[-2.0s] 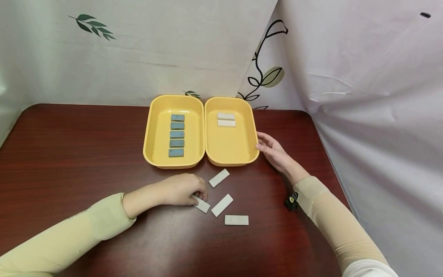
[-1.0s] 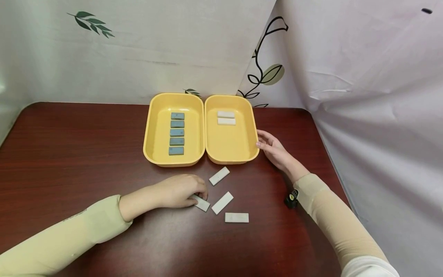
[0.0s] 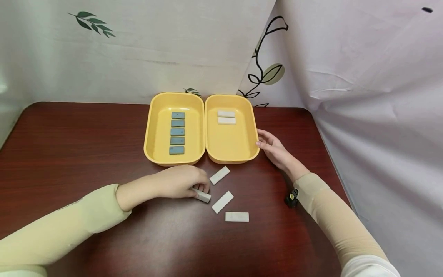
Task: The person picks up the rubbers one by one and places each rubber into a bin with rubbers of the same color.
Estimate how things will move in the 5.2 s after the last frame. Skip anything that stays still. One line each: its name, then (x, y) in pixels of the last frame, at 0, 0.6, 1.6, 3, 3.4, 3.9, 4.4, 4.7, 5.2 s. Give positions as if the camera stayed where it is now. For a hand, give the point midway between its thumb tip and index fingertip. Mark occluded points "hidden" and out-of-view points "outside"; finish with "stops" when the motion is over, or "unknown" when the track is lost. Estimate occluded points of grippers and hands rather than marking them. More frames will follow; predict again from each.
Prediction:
white rectangular eraser: (201, 195) (211, 172) (220, 137) (228, 122) (228, 124) (228, 126) stops
left hand: (195, 197) (206, 173) (217, 136) (225, 120) (226, 121) (225, 124) stops

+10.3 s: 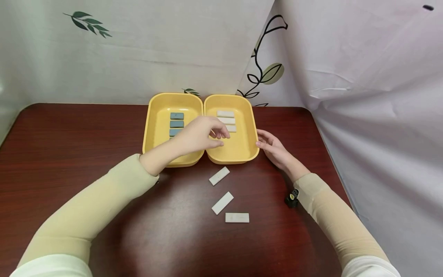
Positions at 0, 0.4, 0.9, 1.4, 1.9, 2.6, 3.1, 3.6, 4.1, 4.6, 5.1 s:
white rectangular eraser: (219, 176) (219, 176) (219, 176) (219, 176) (219, 176) (220, 175) (220, 175) (220, 178) (220, 181) (223, 183) (228, 172)
left hand: (222, 141) (217, 155) (215, 173) (211, 181) (212, 180) (215, 177) (215, 179) (214, 181) (215, 183) (218, 185) (223, 174)

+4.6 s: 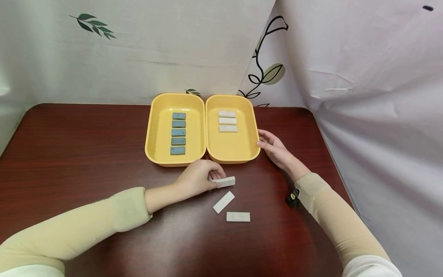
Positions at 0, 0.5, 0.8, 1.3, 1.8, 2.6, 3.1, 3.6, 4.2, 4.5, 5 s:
white rectangular eraser: (224, 182) (229, 171) (231, 163) (231, 148) (231, 143) (233, 140) (232, 139) stops
left hand: (219, 184) (224, 173) (226, 163) (226, 148) (226, 142) (228, 139) (228, 138) (229, 135) (225, 136) stops

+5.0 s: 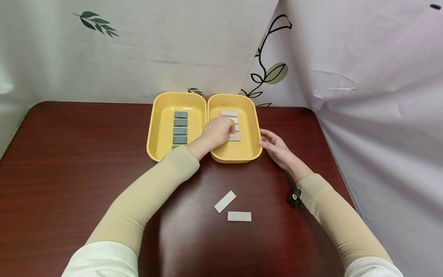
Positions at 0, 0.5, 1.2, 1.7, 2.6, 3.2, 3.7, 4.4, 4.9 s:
left hand: (225, 133) (221, 132) (223, 135) (222, 134) (228, 133) (230, 129) (230, 134) (224, 153) (223, 178)

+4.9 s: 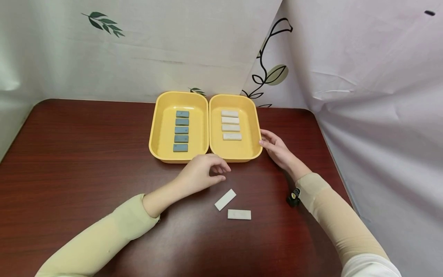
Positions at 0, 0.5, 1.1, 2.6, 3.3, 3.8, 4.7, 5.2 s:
white rectangular eraser: (226, 199) (226, 199) (225, 199) (228, 200) (228, 201) (229, 203) (232, 193) (237, 172)
left hand: (224, 176) (222, 189) (221, 198) (223, 202) (224, 204) (225, 205) (229, 194) (234, 173)

